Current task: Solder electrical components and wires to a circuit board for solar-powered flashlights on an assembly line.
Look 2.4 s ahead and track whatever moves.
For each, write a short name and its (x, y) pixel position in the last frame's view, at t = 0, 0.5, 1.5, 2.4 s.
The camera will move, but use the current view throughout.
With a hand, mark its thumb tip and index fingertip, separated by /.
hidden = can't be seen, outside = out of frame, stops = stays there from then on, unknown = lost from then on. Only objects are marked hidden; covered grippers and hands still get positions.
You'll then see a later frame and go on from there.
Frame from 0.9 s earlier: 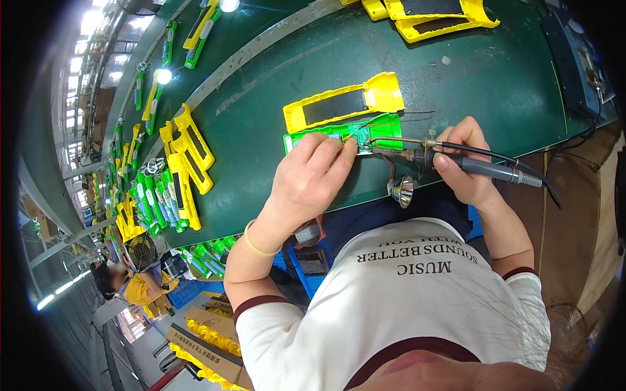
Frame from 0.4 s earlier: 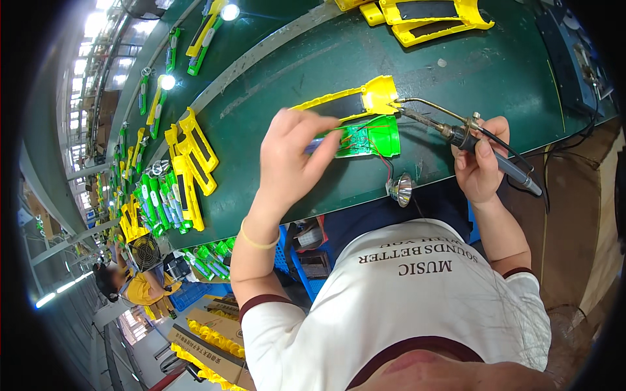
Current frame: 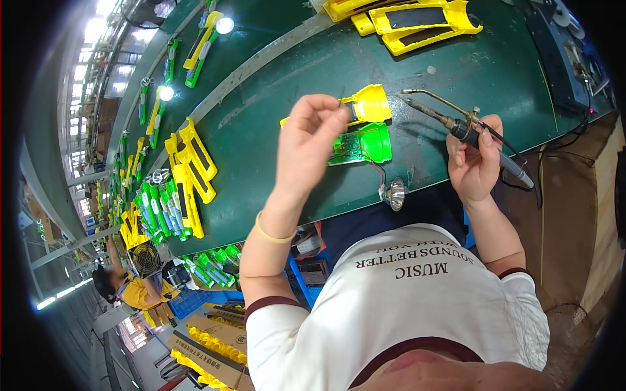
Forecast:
gray soldering iron with solder feeder: (469, 137) (455, 138) (443, 131) (428, 106)
yellow flashlight shell with solar panel: (344, 110) (341, 123) stops
green flashlight body with circuit board and wired reflector: (342, 148) (327, 158) (324, 159) (323, 161)
left hand: (349, 117)/(344, 107) (349, 132)/(348, 126) stops
right hand: (485, 134)/(479, 129) (461, 128)/(461, 126) (417, 131)/(434, 121) (401, 96)/(408, 88)

